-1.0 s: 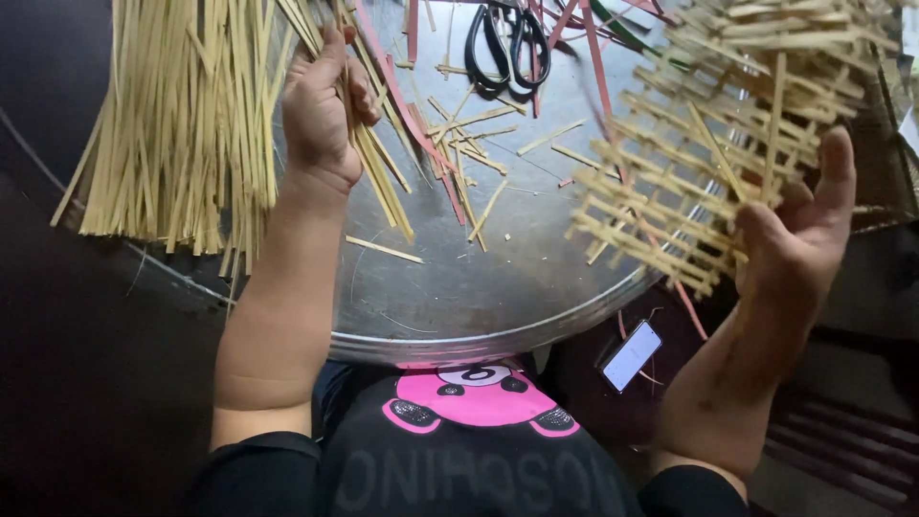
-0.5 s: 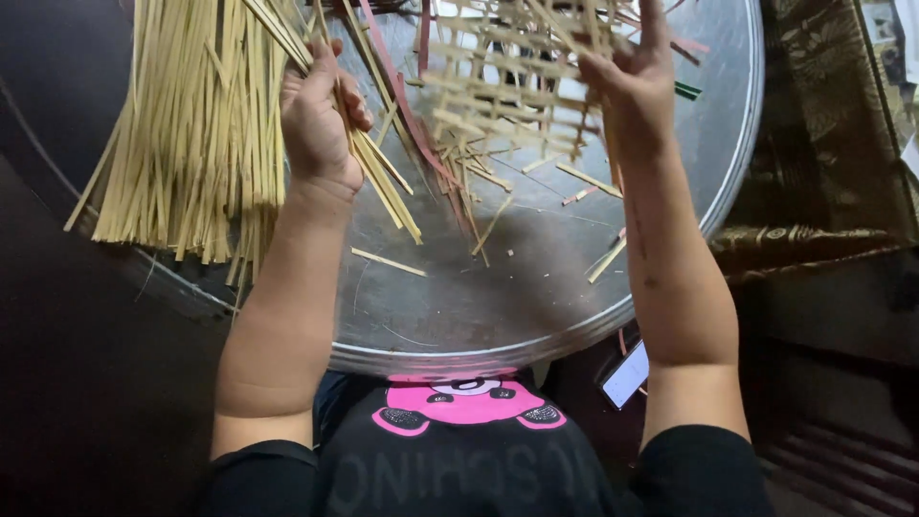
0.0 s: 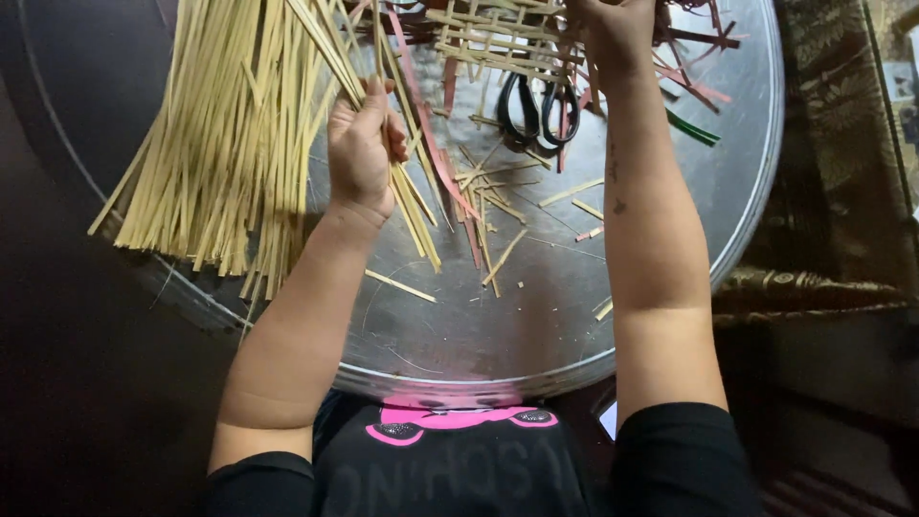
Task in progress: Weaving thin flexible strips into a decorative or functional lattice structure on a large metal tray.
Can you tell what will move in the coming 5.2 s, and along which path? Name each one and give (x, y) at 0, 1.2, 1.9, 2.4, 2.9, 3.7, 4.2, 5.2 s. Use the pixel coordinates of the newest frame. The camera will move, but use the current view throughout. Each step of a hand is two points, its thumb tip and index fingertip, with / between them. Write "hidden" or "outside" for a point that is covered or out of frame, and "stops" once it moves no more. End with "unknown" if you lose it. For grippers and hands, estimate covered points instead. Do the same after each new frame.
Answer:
woven bamboo lattice: (505, 32) (503, 46) (515, 49) stops
small bundle of bamboo strips: (370, 129) (385, 127) (405, 102) (460, 121) (459, 121) (451, 127) (438, 136) (493, 156)
single bamboo strip: hidden hidden hidden (518, 62) (483, 79) (505, 94) (509, 105) (591, 94)
left hand: (375, 84)/(392, 97) (404, 97)/(422, 96) (430, 96)/(433, 100) (501, 152)/(494, 148) (484, 133)/(481, 138) (477, 125)/(481, 148) (464, 127)/(468, 132) (505, 174)/(502, 175)
right hand: outside (569, 26)/(574, 39) (447, 152)/(446, 135) (476, 192)/(482, 174) (464, 198)/(468, 194) (482, 191)/(477, 178) (488, 185)/(483, 176) (531, 163)/(521, 152)

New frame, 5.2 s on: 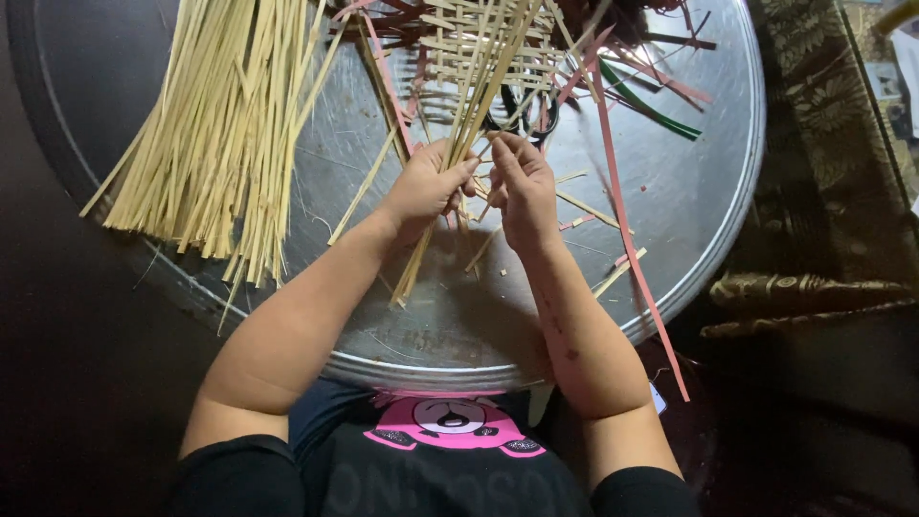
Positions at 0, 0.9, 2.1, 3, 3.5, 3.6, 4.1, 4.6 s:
small bundle of bamboo strips: (462, 136) (396, 111) (320, 103) (336, 135) stops
single bamboo strip: (553, 75) (617, 102) (583, 91) (468, 124) (477, 122) (472, 122) (453, 122) (458, 120)
single bamboo strip: hidden hidden hidden hidden (409, 139) (427, 144) (443, 141) (442, 134)
left hand: (478, 159)/(476, 160) (414, 107)/(428, 112) (339, 97)/(331, 84) (306, 72)/(310, 115) (415, 126)/(422, 131) (437, 142)/(435, 150) (450, 145)/(449, 141) (186, 115)/(182, 88)
right hand: (500, 143)/(492, 136) (556, 129)/(536, 134) (519, 133)/(514, 123) (452, 182)/(450, 174) (457, 177)/(462, 184) (455, 181)/(460, 186) (430, 195)/(439, 195) (441, 187)/(446, 190)

